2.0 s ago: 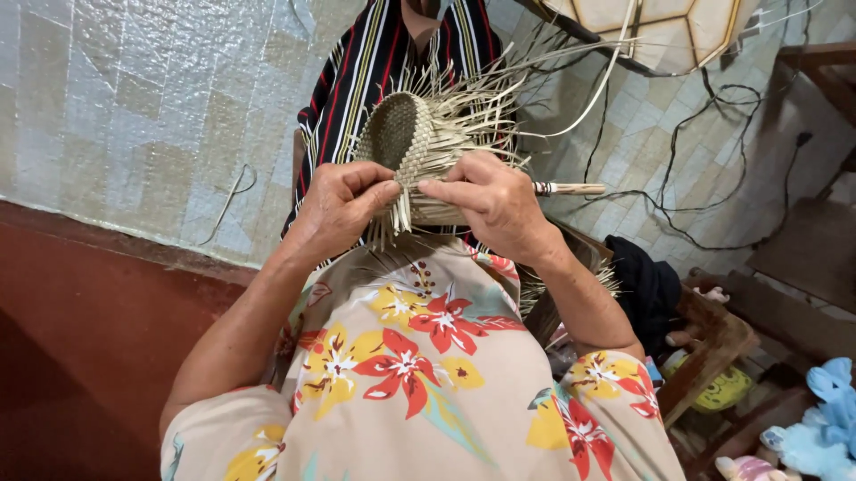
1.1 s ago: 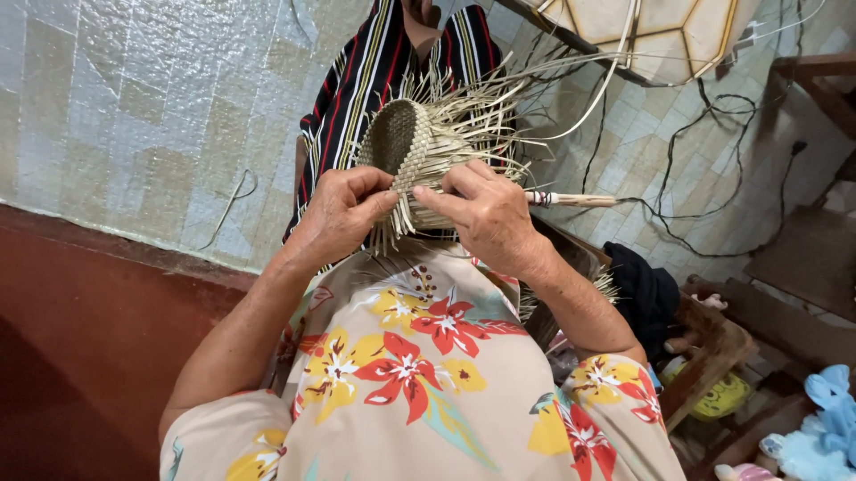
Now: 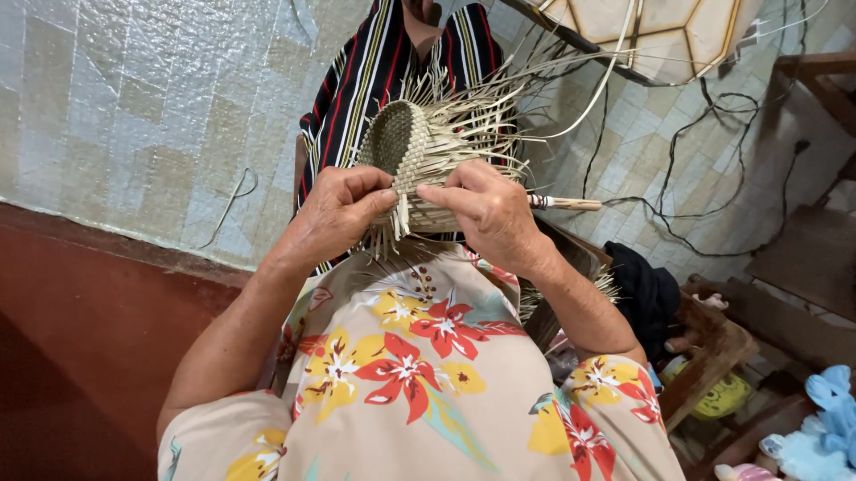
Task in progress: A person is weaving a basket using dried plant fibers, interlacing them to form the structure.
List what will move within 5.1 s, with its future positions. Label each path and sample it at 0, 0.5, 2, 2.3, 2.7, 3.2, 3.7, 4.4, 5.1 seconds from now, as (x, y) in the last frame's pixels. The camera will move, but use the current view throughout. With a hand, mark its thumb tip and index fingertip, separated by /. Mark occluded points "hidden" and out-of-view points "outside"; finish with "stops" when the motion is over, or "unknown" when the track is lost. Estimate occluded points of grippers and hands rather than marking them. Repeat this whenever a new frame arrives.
thin wooden-handled weaving tool: (548, 202) (536, 204) (523, 187) (522, 190) (528, 205) (521, 213) (518, 214) (519, 209) (524, 199)
left hand: (393, 199)/(393, 205) (393, 199)/(393, 206) (395, 203)/(405, 195) (392, 207)/(409, 187) (415, 193)/(415, 191) (401, 167)/(394, 168) (395, 183)/(383, 176) (396, 184)/(386, 179) (398, 197)/(394, 188)
right hand: (453, 193)/(422, 194) (443, 189)/(418, 198) (426, 194)/(424, 194) (420, 197)/(420, 194) (427, 185)/(420, 184) (422, 180)/(413, 177) (419, 177)/(413, 174) (421, 180)/(417, 176) (425, 189)/(423, 190)

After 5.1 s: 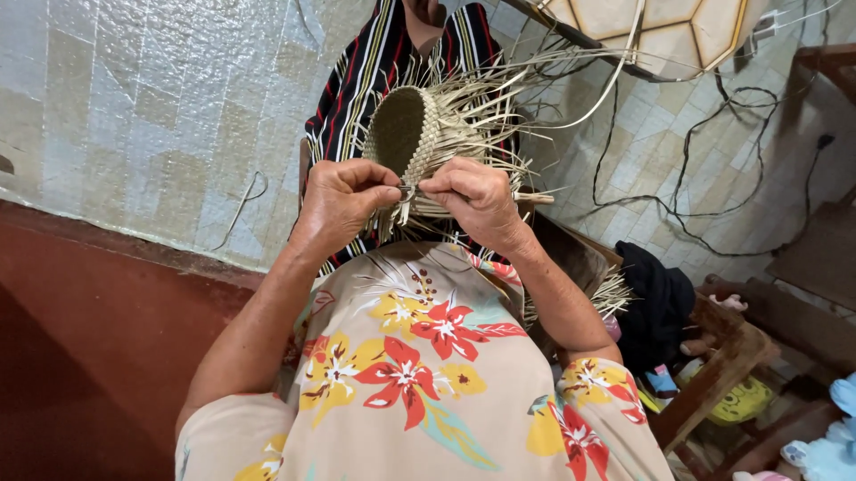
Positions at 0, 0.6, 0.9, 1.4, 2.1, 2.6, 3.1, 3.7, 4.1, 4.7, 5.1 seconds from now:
left hand: (400, 197)/(395, 188) (397, 198)/(393, 179) (399, 198)/(395, 177) (408, 189)/(393, 169) (403, 202)/(397, 182) (409, 192)/(391, 172) (405, 196)/(395, 171) (413, 190)/(392, 167) (405, 185)/(373, 153) (397, 159)/(377, 149) (398, 177)/(401, 165)
right hand: (426, 189)/(424, 190) (427, 190)/(423, 189) (428, 189)/(426, 190) (431, 184)/(429, 185) (429, 191)/(425, 191) (433, 187)/(429, 190) (429, 186)/(427, 186) (435, 186)/(431, 189) (431, 183)/(425, 183) (441, 180)/(420, 177) (453, 175)/(414, 172)

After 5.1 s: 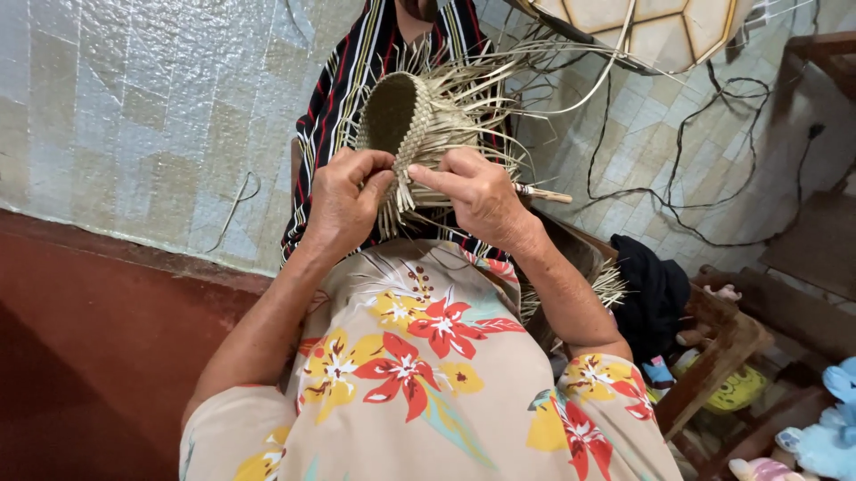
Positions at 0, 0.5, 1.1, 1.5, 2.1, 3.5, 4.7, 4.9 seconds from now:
left hand: (390, 174)/(394, 162) (406, 178)/(401, 168) (385, 168)/(389, 161) (407, 176)/(390, 157) (406, 181)/(391, 160) (395, 176)/(381, 151) (389, 192)/(389, 161) (394, 190)/(392, 164)
right hand: (446, 170)/(407, 168) (445, 173)/(406, 173) (450, 175)/(409, 174) (454, 172)/(411, 169) (461, 170)/(419, 165) (456, 161)/(446, 150) (435, 177)/(443, 173) (433, 172)/(439, 173)

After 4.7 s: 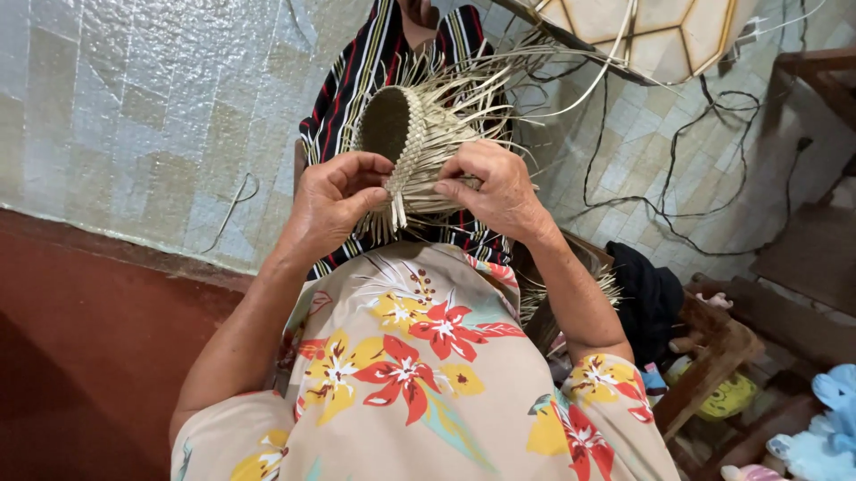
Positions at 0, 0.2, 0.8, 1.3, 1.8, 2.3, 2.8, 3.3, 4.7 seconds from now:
small woven fiber basket: (421, 144) (418, 145) (417, 154) (417, 149) (428, 167) (423, 158) (423, 159) (421, 160) (416, 155)
thin wooden-handled weaving tool: hidden hidden hidden (537, 201) (560, 214) (543, 196) (540, 200) (537, 203) (520, 191)
left hand: (388, 196)/(389, 166) (393, 194)/(392, 168) (384, 193)/(387, 163) (387, 189)/(388, 170) (398, 222)/(399, 196) (391, 204)/(390, 176) stops
right hand: (434, 182)/(442, 178) (432, 176)/(438, 178) (521, 156)/(508, 169) (440, 194)/(417, 195) (459, 210)/(429, 215) (450, 196)/(418, 198) (442, 194)/(410, 201) (437, 199)/(408, 206) (433, 200)/(413, 205)

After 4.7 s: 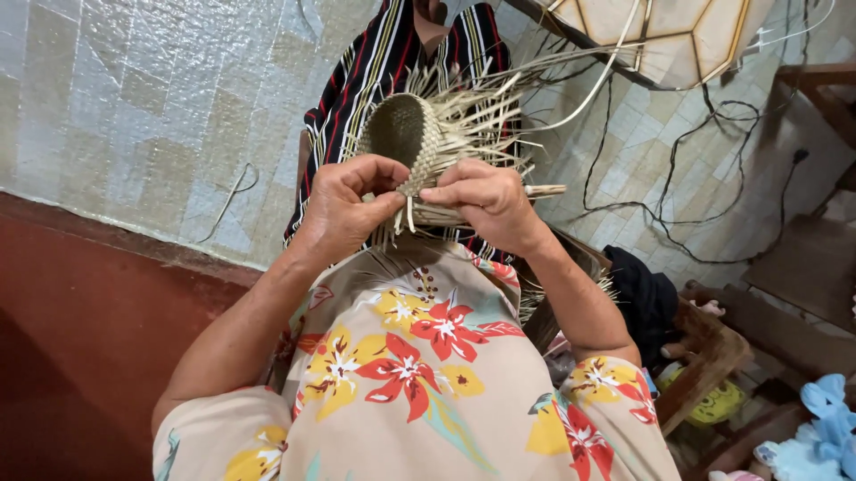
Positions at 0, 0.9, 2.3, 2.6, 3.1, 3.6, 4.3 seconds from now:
thin wooden-handled weaving tool: (536, 191) (542, 190) (526, 216) (525, 215) (522, 212) (527, 209) (535, 203)
left hand: (401, 201)/(404, 174) (398, 193)/(407, 167) (402, 169)/(405, 170) (394, 177)/(392, 179) (383, 186)/(390, 184) (391, 187)/(395, 182) (396, 186)/(399, 179)
right hand: (447, 196)/(427, 200) (439, 191)/(436, 190) (426, 180)/(421, 177) (424, 175)/(419, 173) (423, 185)/(417, 182) (427, 185)/(421, 182) (432, 184)/(424, 183)

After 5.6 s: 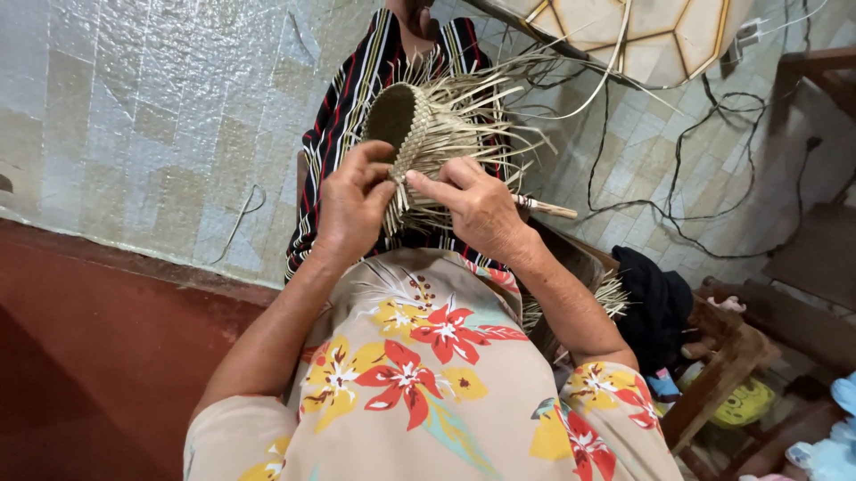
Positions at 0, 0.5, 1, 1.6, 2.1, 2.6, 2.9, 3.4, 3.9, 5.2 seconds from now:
small woven fiber basket: (425, 142) (424, 141) (428, 142) (426, 153) (425, 146) (429, 150) (428, 146) (424, 144) (434, 170) (427, 174)
thin wooden-handled weaving tool: (534, 204) (539, 205) (545, 206) hidden hidden (552, 206) (551, 202) (531, 204) (614, 217) (536, 227)
left hand: (390, 192)/(388, 150) (411, 181)/(390, 155) (399, 185)/(389, 162) (402, 186)/(382, 164) (395, 174)/(396, 162) (392, 193)/(386, 160) (395, 186)/(389, 153) (398, 195)/(392, 163) (390, 207)/(385, 173) (400, 204)/(394, 185)
right hand: (448, 182)/(405, 176) (456, 181)/(414, 174) (464, 182)/(425, 175) (465, 186)/(458, 182) (457, 160)/(460, 165) (466, 172)/(458, 165) (447, 190)/(455, 182) (437, 175)/(444, 175) (507, 153)/(523, 133) (442, 205)/(414, 208)

